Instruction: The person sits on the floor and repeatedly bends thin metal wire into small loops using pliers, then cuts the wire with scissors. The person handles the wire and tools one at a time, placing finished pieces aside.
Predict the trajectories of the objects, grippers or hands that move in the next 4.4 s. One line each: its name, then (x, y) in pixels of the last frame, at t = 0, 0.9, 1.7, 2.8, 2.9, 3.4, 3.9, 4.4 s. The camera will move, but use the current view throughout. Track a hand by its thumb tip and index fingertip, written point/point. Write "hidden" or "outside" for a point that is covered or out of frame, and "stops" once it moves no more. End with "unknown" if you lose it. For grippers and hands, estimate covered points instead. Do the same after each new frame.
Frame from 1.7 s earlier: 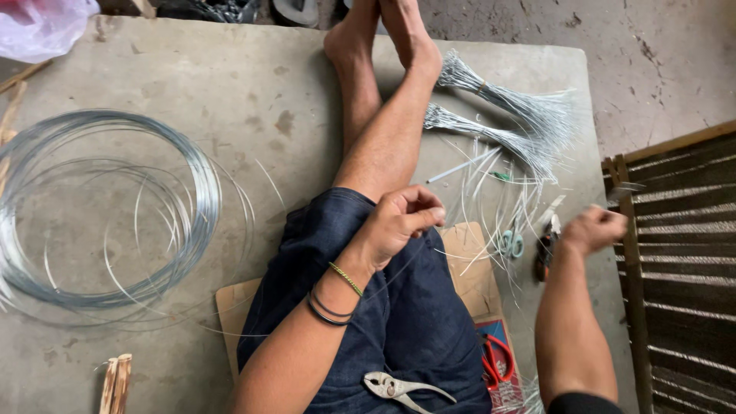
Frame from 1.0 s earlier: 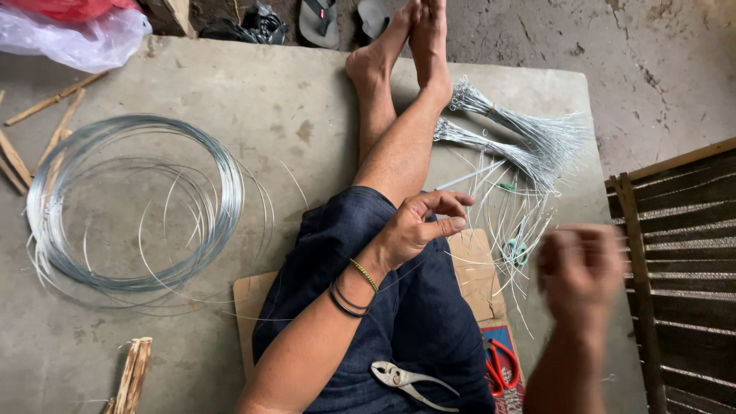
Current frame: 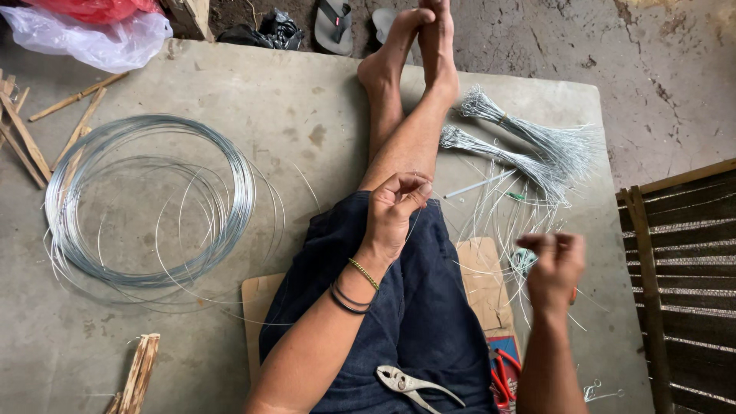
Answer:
thin metal wire strand: (421, 207) (494, 265) (471, 260) (542, 300) (535, 305) (509, 264) (480, 252) (462, 277)
left hand: (428, 188)/(428, 187) (509, 247)/(505, 234) (451, 291)/(461, 257) (526, 323)/(533, 295) (522, 314)/(521, 283) (494, 279)/(486, 262) (470, 280)/(466, 249) (463, 288)/(470, 271)
right hand: (548, 232)/(549, 234) (498, 280)/(499, 263) (496, 288)/(510, 273) (545, 319)/(571, 300) (523, 341)/(565, 315) (480, 319)/(532, 282) (490, 265)/(506, 257) (470, 288)/(462, 278)

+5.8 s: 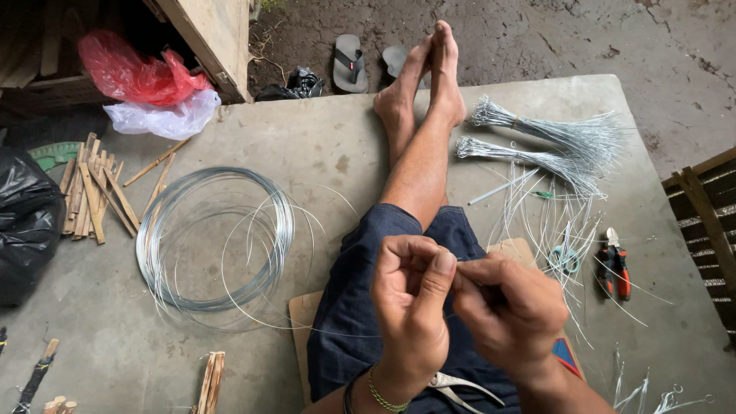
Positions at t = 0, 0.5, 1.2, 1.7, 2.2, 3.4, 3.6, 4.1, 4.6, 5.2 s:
thin metal wire strand: (458, 260) (455, 293) (459, 279) (459, 294) (459, 334) (417, 275) (422, 289) (437, 271) (438, 278) (452, 295)
silver slip-joint pliers: (451, 385) (451, 385) (451, 385) (451, 385) (451, 385) (451, 385) (451, 385) (461, 397) (473, 372) (456, 321)
left hand: (445, 254)/(434, 249) (465, 296)/(456, 283) (439, 294)/(447, 285) (473, 303)/(455, 287) (467, 352)/(463, 302) (392, 259)/(403, 284) (407, 289)/(412, 306) (425, 283)/(424, 292) (424, 292)/(416, 298) (431, 312)/(418, 315)
right hand: (460, 272)/(468, 269) (475, 290)/(480, 294) (474, 280)/(480, 287) (480, 293)/(479, 296) (471, 334)/(482, 339) (431, 269)/(430, 276) (436, 279)/(437, 285) outside/(465, 372) (477, 392)/(472, 372) (463, 334)/(456, 305)

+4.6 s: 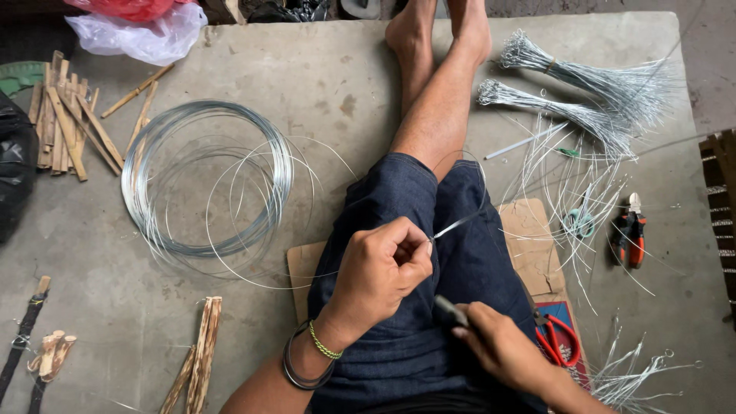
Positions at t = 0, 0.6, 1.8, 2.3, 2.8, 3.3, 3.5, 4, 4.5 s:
thin metal wire strand: (446, 230) (456, 248) (481, 285) (485, 292) (480, 300) (473, 264) (469, 256) (477, 263) (486, 277)
silver slip-joint pliers: (460, 319) (458, 275) (474, 302) (475, 315) (481, 315) (475, 304) (470, 308) (480, 308) (476, 308)
left hand: (430, 244)/(419, 250) (438, 267)/(423, 270) (454, 302)/(458, 317) (459, 323)/(460, 335) (463, 326)/(455, 332) (446, 301)/(442, 305) (447, 303)/(439, 305) (454, 302)/(446, 313) (454, 311)/(454, 324)
right hand: (459, 334)/(456, 316) (458, 284)/(455, 256) (453, 294)/(468, 279) (449, 303)/(465, 276) (454, 308)/(471, 288) (458, 312)/(467, 288) (458, 329)/(460, 313) (462, 319)/(470, 292) (450, 307)/(457, 292)

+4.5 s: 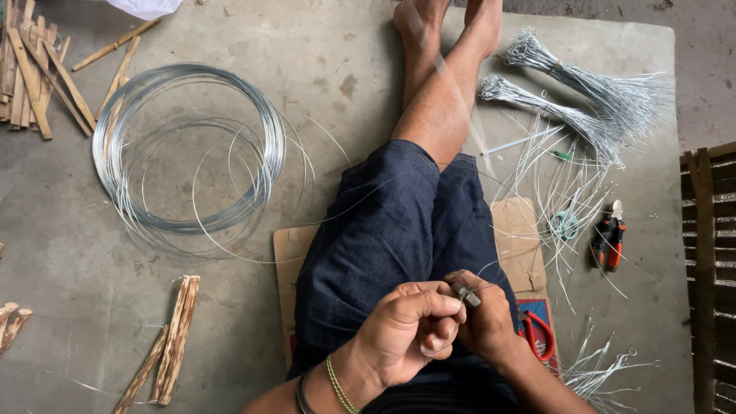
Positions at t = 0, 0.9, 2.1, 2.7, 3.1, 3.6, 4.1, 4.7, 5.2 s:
thin metal wire strand: (483, 268) (482, 261) (483, 255) (523, 293) (565, 214) (534, 198) (514, 182) (491, 198) (485, 207)
silver slip-joint pliers: (469, 298) (463, 296) (462, 311) (444, 305) stops
left hand: (452, 301)/(451, 314) (450, 298)/(450, 312) (447, 292)/(443, 305) (518, 283)/(500, 275) (565, 244)/(559, 216) (527, 219)/(525, 216) (493, 186)/(510, 170) (466, 211)/(468, 204) (439, 219)/(442, 214)
right hand: (441, 295)/(450, 281) (445, 300)/(451, 283) (462, 320)/(463, 299) (505, 294)/(511, 272) (566, 232)/(548, 223) (535, 204)/(542, 198) (538, 178)/(534, 183) (536, 178)/(531, 184) (589, 168)/(582, 177)

